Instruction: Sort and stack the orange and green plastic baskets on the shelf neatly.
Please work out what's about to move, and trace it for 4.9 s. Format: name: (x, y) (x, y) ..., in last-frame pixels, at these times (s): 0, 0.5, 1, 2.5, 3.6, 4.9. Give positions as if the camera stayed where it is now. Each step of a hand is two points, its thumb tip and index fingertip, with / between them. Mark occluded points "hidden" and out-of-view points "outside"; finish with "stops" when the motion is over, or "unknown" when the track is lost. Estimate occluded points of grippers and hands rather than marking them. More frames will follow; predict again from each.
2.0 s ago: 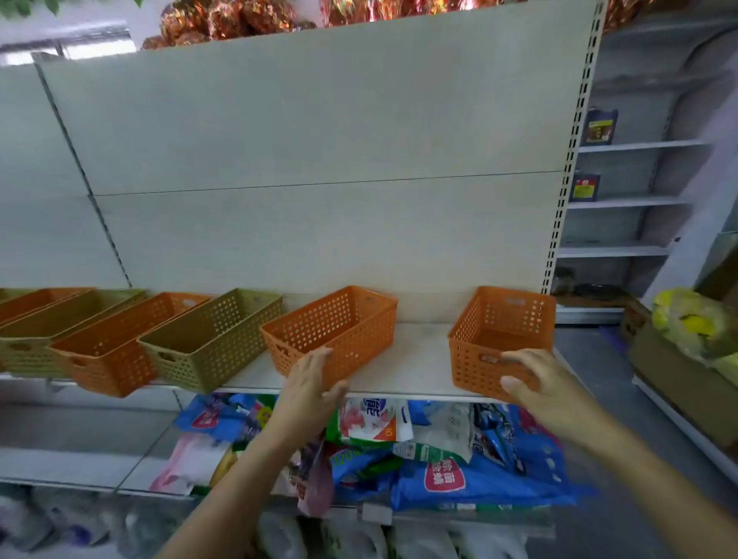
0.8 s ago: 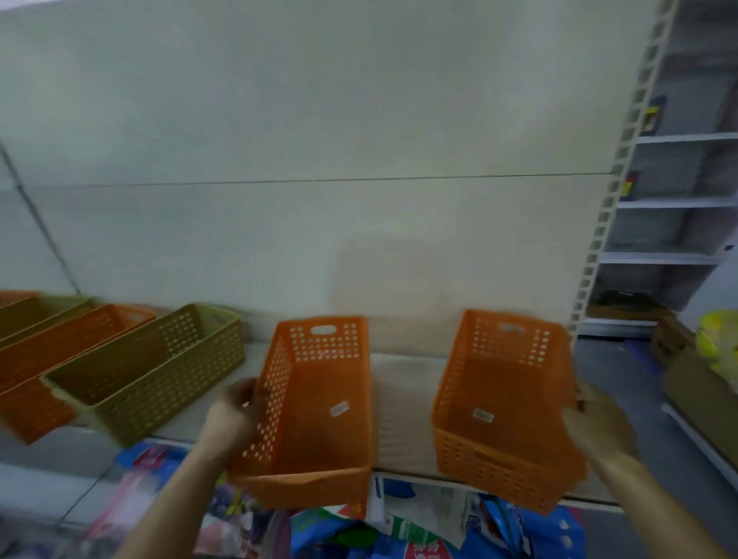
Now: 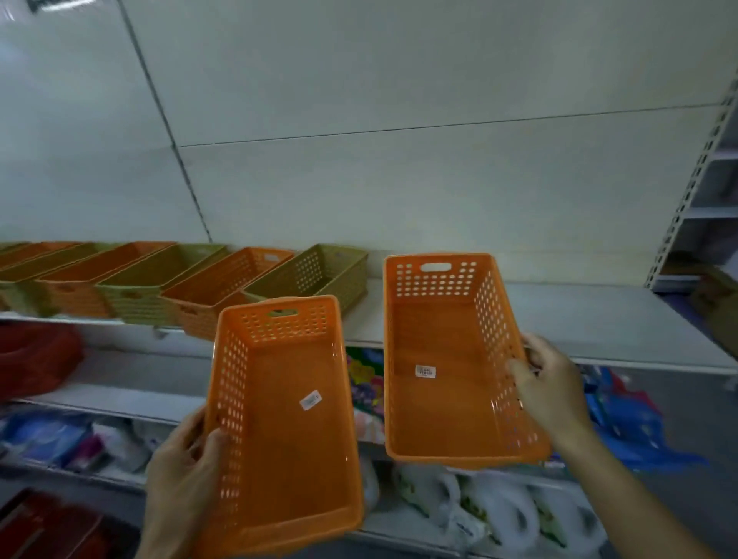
orange perforated basket: (455, 360) (327, 332) (220, 219) (214, 300) stops
orange perforated basket: (283, 421) (118, 406) (58, 276) (214, 248) (230, 266) (156, 237)
green perforated basket: (317, 277) (317, 277) (317, 277) (317, 277) (293, 187) (163, 266)
left hand: (222, 432)/(221, 398) (38, 411)/(38, 380) outside (165, 250)/(177, 230) (199, 274)/(211, 267) (63, 285)/(75, 272)
right hand: (512, 362)/(498, 333) (362, 330)/(357, 304) (253, 226)/(259, 215) (211, 251)/(224, 231) (298, 227)/(295, 213) (150, 272)/(169, 254)

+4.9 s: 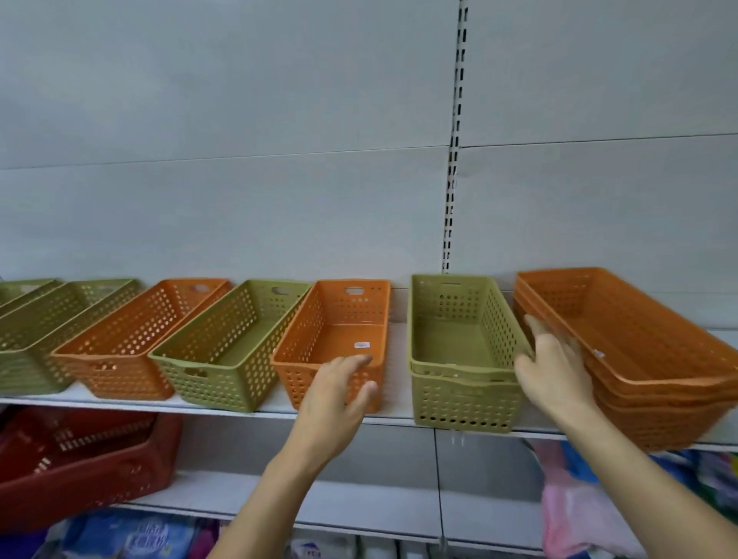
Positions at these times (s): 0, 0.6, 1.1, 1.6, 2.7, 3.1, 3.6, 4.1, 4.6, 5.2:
orange perforated basket: (334, 338) (334, 338) (334, 338) (344, 353) (412, 264) (662, 230) (681, 247) (634, 304) (650, 322) (650, 322)
green perforated basket: (231, 342) (231, 342) (231, 342) (237, 349) (228, 307) (369, 299) (451, 241) (505, 255) (510, 285) (498, 335)
left hand: (371, 380)/(368, 352) (166, 353)/(166, 336) (195, 345)/(194, 324) (200, 340)/(188, 328) (161, 346)/(158, 306) (307, 347)/(297, 305) (399, 274)/(384, 243) (441, 286)/(434, 252) (450, 300)/(453, 275) (453, 403)/(431, 372)
right hand: (520, 354)/(524, 318) (311, 330)/(303, 309) (357, 346)/(388, 315) (371, 373)/(413, 327) (491, 297)/(471, 284) outside outside (724, 314)/(702, 302) (569, 360)/(539, 348) (517, 418)/(497, 384)

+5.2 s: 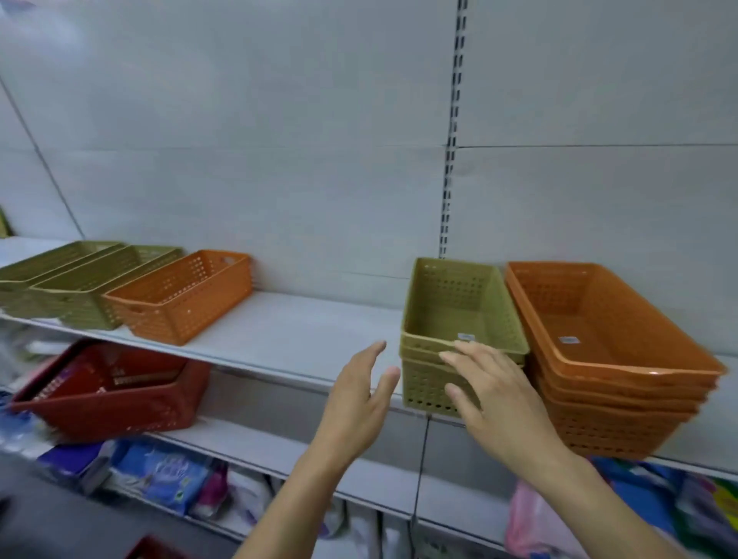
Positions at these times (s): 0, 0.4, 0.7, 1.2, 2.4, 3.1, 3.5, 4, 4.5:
orange perforated basket: (182, 295) (182, 295) (182, 295) (182, 296) (197, 305) (211, 344) (322, 365) (554, 341) (570, 239)
green perforated basket: (106, 285) (106, 285) (106, 285) (103, 281) (124, 303) (137, 341) (227, 339) (349, 313) (392, 227)
left hand: (389, 367)/(381, 342) (180, 389)/(189, 366) (43, 344)/(54, 326) (88, 298)/(96, 287) (53, 313)/(65, 295) (21, 365)/(38, 333) (102, 367)/(111, 332) (242, 354)/(244, 311) (313, 259)/(311, 224)
right hand: (443, 388)/(436, 359) (242, 386)/(241, 365) (142, 336)/(144, 324) (172, 283)/(199, 276) (205, 297)/(208, 280) (210, 375)/(214, 336) (346, 439)/(361, 380) (685, 401)/(703, 323) (659, 270)/(679, 218)

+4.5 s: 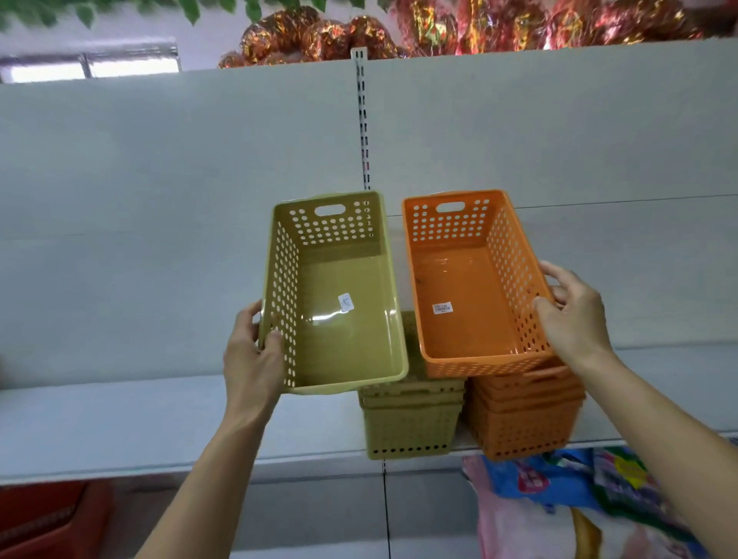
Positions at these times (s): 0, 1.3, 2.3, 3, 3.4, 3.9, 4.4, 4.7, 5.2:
orange perforated basket: (476, 284) (509, 336) hidden hidden hidden hidden hidden (523, 330) (523, 330)
green perforated basket: (333, 292) (391, 348) stops
green perforated basket: outside outside outside outside outside outside (27, 472) (116, 419) (378, 264)
left hand: (272, 331)/(267, 299) (424, 352)/(408, 339) (161, 473)/(166, 451) outside outside outside outside outside/(56, 428) (295, 351)/(301, 336)
right hand: (537, 298)/(538, 261) (521, 364)/(504, 363) (238, 446)/(235, 429) (11, 447)/(12, 437) (35, 431)/(41, 421) outside (89, 454)/(81, 457) (178, 406)/(166, 405) (428, 290)/(423, 272)

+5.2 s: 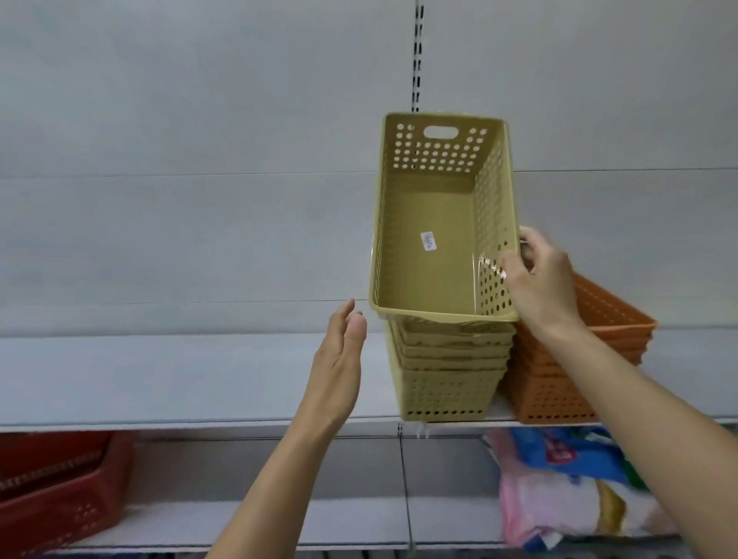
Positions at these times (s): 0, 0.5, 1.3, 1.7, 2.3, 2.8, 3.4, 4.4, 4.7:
green perforated basket: (450, 363) (450, 363) (407, 371) (397, 366) (398, 350) (516, 243) (576, 244) (600, 242) (589, 242)
green perforated basket: (447, 394) (447, 394) (406, 399) (398, 396) (397, 372) (510, 272) (575, 287) (595, 289) (587, 294)
green perforated basket: (450, 350) (450, 350) (405, 358) (395, 355) (399, 340) (517, 230) (574, 228) (600, 224) (588, 225)
green perforated basket: (450, 337) (450, 337) (405, 344) (395, 343) (400, 329) (521, 215) (577, 210) (607, 206) (594, 207)
green perforated basket: (444, 219) (459, 274) (410, 304) (397, 306) (400, 283) (531, 164) (581, 182) (622, 182) (606, 188)
left hand: (359, 311)/(356, 294) (431, 301)/(394, 286) (370, 321)/(353, 309) (324, 317)/(311, 304) (326, 299)/(303, 268) (444, 186)/(418, 153) (615, 186)/(578, 152) (650, 252)/(568, 206) (630, 258)/(571, 221)
right hand: (505, 251)/(496, 231) (513, 273)/(502, 277) (450, 326)/(441, 308) (471, 299)/(485, 282) (480, 288)/(493, 265) (651, 173)/(667, 150) (681, 166)/(658, 159) (704, 199)/(707, 170) (689, 196)/(681, 173)

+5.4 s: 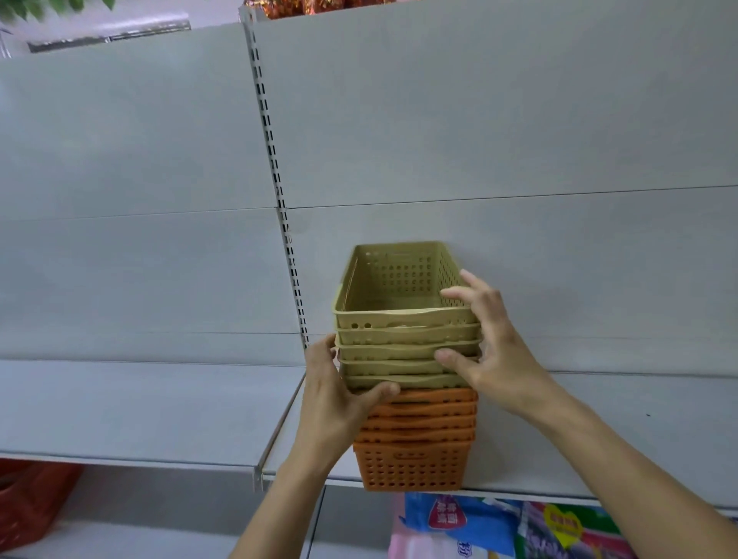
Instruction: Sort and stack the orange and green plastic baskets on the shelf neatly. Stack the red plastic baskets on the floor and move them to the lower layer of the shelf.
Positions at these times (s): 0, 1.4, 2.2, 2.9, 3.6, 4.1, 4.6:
red shopping basket: (35, 499) (35, 499) (35, 499) (45, 501) outside outside outside
left hand: (402, 386)/(351, 334) outside outside outside outside outside outside
right hand: (433, 352)/(438, 294) outside outside outside outside outside outside

